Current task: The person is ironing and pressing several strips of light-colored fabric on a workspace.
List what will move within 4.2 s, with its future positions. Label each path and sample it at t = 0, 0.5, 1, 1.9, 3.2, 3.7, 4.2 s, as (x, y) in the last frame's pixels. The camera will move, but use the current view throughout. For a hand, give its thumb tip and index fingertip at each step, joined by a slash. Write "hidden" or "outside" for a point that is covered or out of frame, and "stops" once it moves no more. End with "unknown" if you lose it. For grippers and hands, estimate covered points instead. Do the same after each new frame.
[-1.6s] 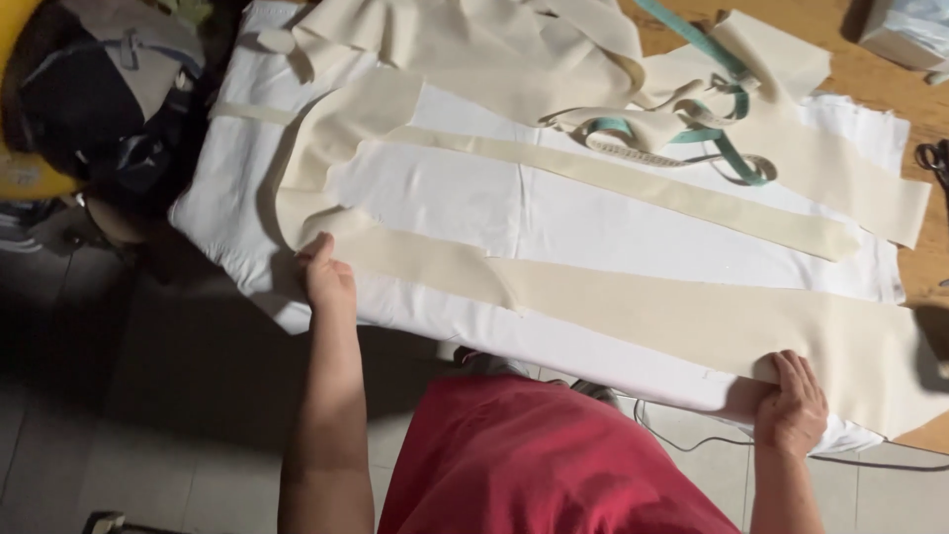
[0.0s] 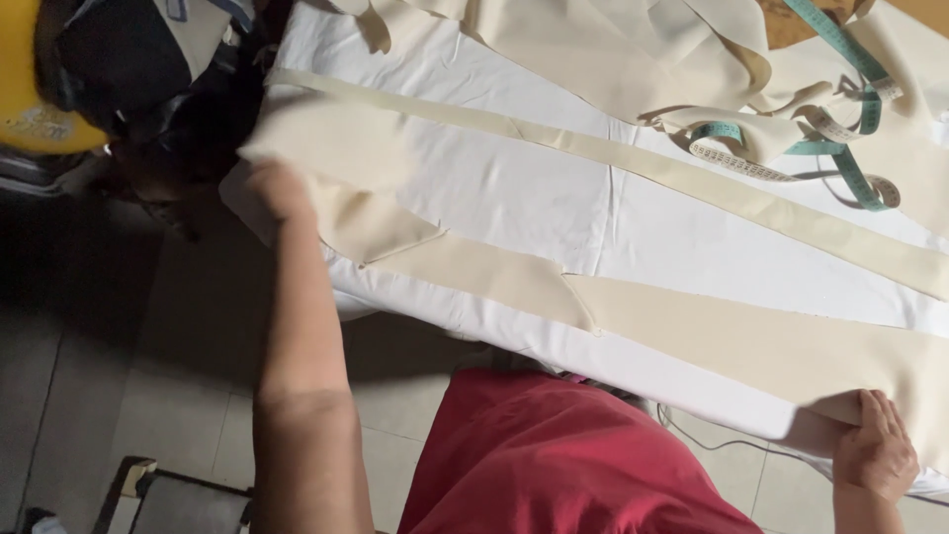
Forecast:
wide beige fabric strip with diagonal seams: (534, 288) (553, 287) (631, 311) (632, 315) (610, 302) stops
left hand: (268, 175)/(256, 169) (265, 147)/(285, 141) (388, 165)/(402, 170) (413, 188)/(420, 188) (587, 353)/(583, 332) (643, 352)/(639, 352) (712, 357)/(709, 306)
right hand: (868, 426)/(865, 392) (908, 403)/(888, 398) outside (729, 353)/(774, 323) outside outside (804, 379)/(831, 333)

